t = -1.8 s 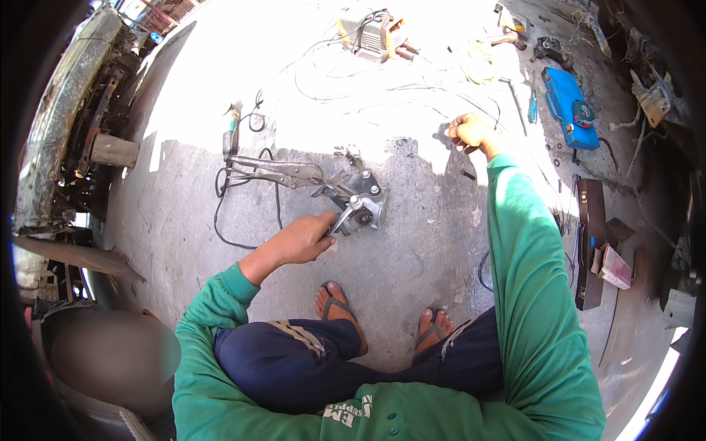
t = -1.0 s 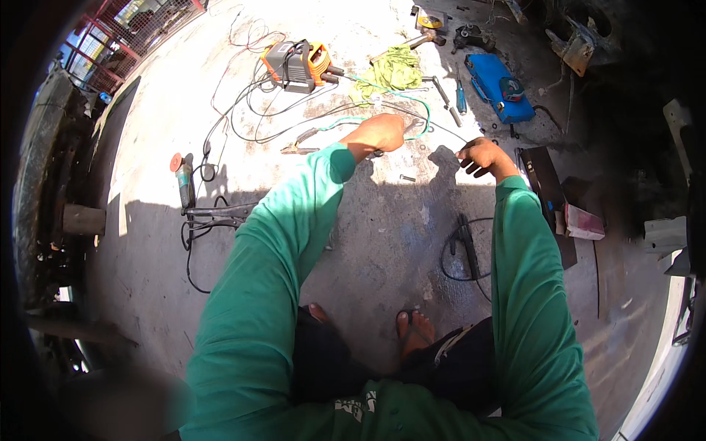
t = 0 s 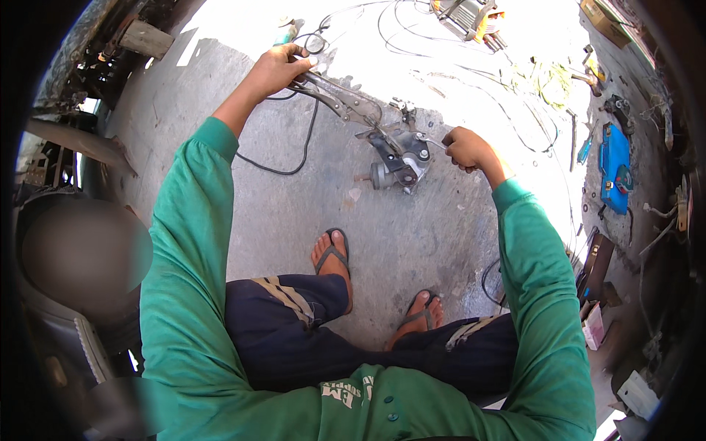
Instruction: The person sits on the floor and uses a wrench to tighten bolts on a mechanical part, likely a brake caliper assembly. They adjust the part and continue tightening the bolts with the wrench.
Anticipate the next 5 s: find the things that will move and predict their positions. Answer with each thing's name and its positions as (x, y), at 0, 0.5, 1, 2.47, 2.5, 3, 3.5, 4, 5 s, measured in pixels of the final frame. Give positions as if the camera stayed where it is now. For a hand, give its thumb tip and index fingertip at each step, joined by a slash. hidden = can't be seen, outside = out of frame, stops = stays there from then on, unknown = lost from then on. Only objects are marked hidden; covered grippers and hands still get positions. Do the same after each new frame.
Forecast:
silver combination wrench: (439, 144) (442, 135) (431, 113) (432, 152) (435, 150) (427, 109) (440, 154) (427, 113) (432, 144)
left hand: (312, 62)/(306, 56) (308, 51)/(307, 56) (312, 53)/(312, 57) (265, 83)/(262, 72) (264, 88)/(262, 77) (301, 70)/(310, 75) (308, 67)/(323, 69) (309, 69)/(322, 70) (310, 75)/(318, 78)
right hand: (455, 152)/(448, 153) (456, 133)/(453, 129) (435, 88)/(432, 79) (441, 174)/(438, 167) (448, 167)/(445, 160) (414, 87)/(413, 87) (459, 180)/(454, 174) (429, 85)/(428, 82) (441, 150)/(441, 144)

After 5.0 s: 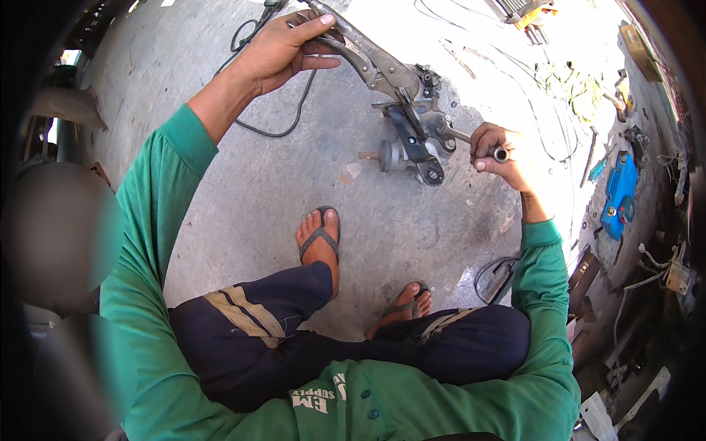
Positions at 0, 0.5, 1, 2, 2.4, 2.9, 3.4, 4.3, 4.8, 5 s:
silver combination wrench: (468, 139) (472, 125) (476, 111) (456, 92) (497, 122) (482, 128) (481, 123) (421, 106) (457, 107) (471, 128)
locking pliers: (373, 60) (375, 57) (378, 59) (387, 58) stops
left hand: (331, 21)/(338, 26) (332, 20)/(338, 27) (331, 19)/(340, 27) (323, 18)/(331, 23) (259, 49)/(269, 48) (239, 106)/(232, 95) (229, 111)/(225, 100) (220, 123)/(214, 111) (235, 112)/(229, 98) (233, 112)/(227, 100)
right hand: (478, 151)/(478, 141) (500, 132)/(493, 133) (503, 98)/(495, 96) (459, 73)/(455, 71) (516, 115)/(510, 114) (503, 130)/(499, 129) (500, 121)/(495, 120) (423, 109)/(431, 98) (452, 108)/(458, 106) (473, 130)/(474, 129)

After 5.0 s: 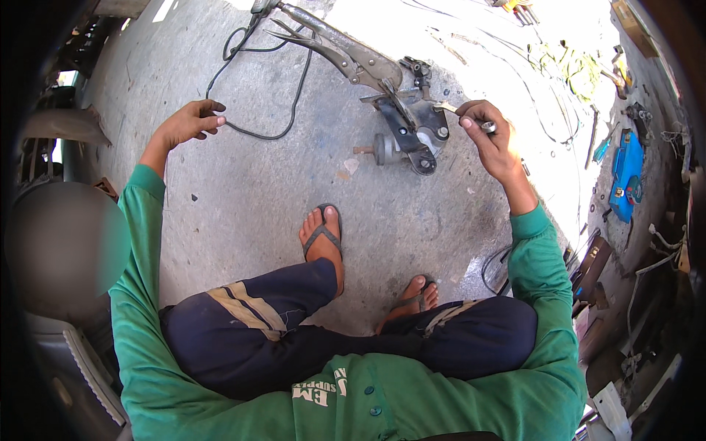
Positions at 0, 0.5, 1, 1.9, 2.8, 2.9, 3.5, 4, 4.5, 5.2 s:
silver combination wrench: (461, 114) (449, 87) (444, 88) (445, 88) (447, 89) (447, 86) (443, 90) (445, 92) (445, 91) (481, 92)
left hand: (227, 120)/(222, 108) (243, 119)/(237, 114) (452, 60)/(435, 51) (460, 64)/(456, 47) (469, 80)/(461, 66) (461, 65)/(453, 50) (472, 54)/(462, 41) (482, 62)/(456, 43) (482, 73)/(463, 54) (444, 34)/(429, 22)
right hand: (463, 116)/(465, 114) (448, 72)/(458, 81) (436, 65)/(447, 71) (438, 68)/(437, 72) (445, 71)/(446, 73) (439, 71)/(442, 70) (433, 75)/(438, 71) (433, 75)/(439, 74) (436, 76)/(440, 76) (487, 83)/(483, 92)

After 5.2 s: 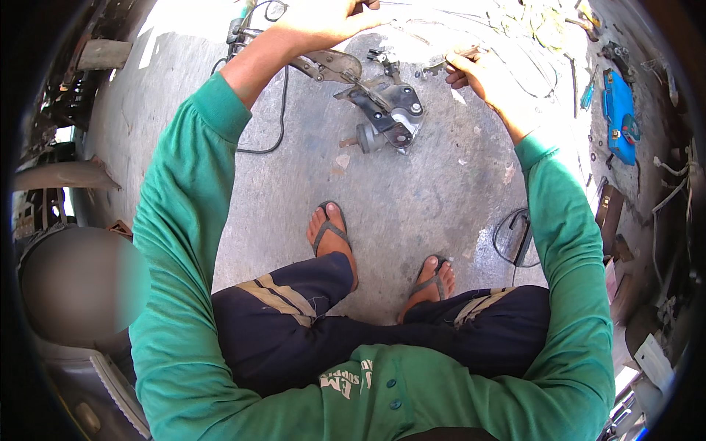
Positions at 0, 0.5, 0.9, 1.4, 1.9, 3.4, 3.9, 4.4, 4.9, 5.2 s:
silver combination wrench: (446, 64) (470, 70) (429, 53) (499, 47) (534, 114) (453, 116) (404, 76) (447, 99) (442, 133) (450, 73)
locking pliers: (314, 62) (314, 62) (314, 62) (314, 62) (314, 62) (308, 57) (311, 56) (289, 48) stops
left hand: (381, 16)/(369, 11) (200, 40)/(199, 30) (194, 80)/(194, 74) (207, 75)/(207, 70) (200, 89)/(199, 87) (267, 54)/(257, 22) (273, 42)/(263, 20) (134, 64)/(123, 17) unknown
right hand: (448, 53)/(449, 64) (471, 50)/(467, 55) (425, 55)/(425, 56) (494, 46)/(498, 48) (538, 119)/(536, 117) (476, 119)/(467, 115) (401, 64)/(400, 63) (464, 94)/(460, 94) (429, 123)/(429, 117) (444, 66)/(446, 70)

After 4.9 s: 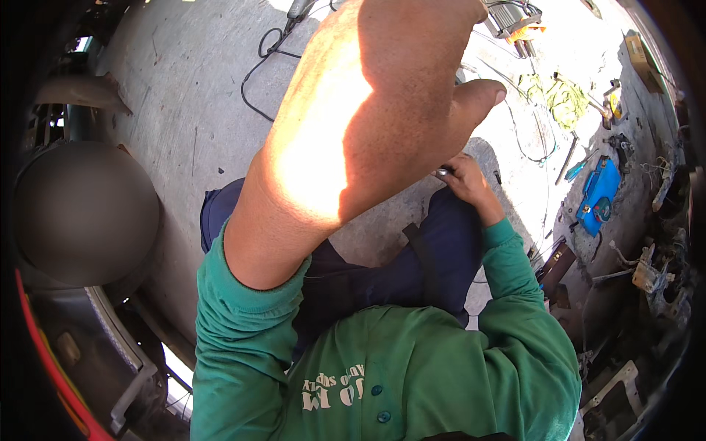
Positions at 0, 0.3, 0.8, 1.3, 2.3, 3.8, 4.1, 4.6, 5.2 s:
silver combination wrench: (442, 172) (467, 124) (470, 145) (463, 144) (436, 138) (452, 148) (443, 157) (448, 151) (433, 162)
left hand: (486, 74)/(475, 8) (455, 20)/outside outside outside outside outside outside outside outside
right hand: (436, 163)/(438, 157) (464, 118)/(464, 120) (477, 147)/(475, 148) (483, 143)/(476, 143) (422, 146)/(430, 138) (462, 146)/(456, 146) (443, 163)/(442, 156) (454, 156)/(451, 151) (425, 161)/(428, 156)

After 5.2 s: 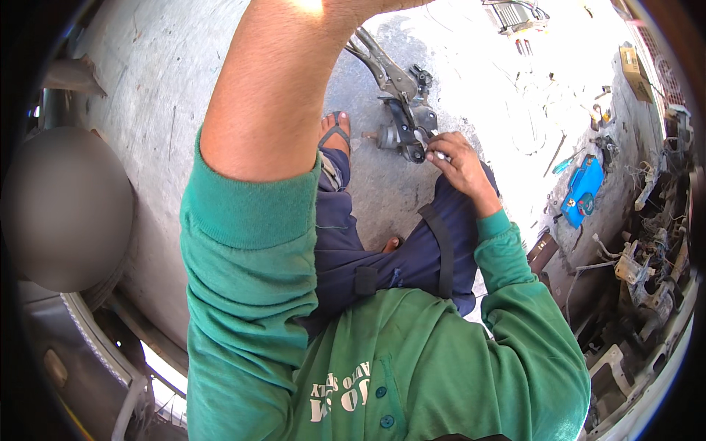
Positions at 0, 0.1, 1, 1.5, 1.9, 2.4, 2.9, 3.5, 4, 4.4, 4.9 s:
silver combination wrench: (434, 148) (439, 145) (449, 114) (454, 127) (451, 113) (482, 130) (445, 143) (431, 137) (474, 155) (528, 209) hidden
locking pliers: (383, 66) (383, 66) (383, 66) (383, 66) (383, 66) (383, 66) (383, 66) (383, 66) (383, 66) (383, 66) (402, 72)
left hand: outside outside outside outside outside outside (382, 27)/outside outside (422, 6)/outside (401, 36)/(401, 9) (333, 39)/(337, 37)
right hand: (425, 147)/(427, 142) (442, 157)/(436, 153) (457, 106)/(453, 104) (465, 126)/(460, 127) (458, 104)/(452, 104) (497, 153)/(491, 144) (463, 156)/(455, 148) (453, 166)/(447, 160) (474, 172)/(471, 164) (530, 202)/(527, 201) (472, 205)/(467, 200)

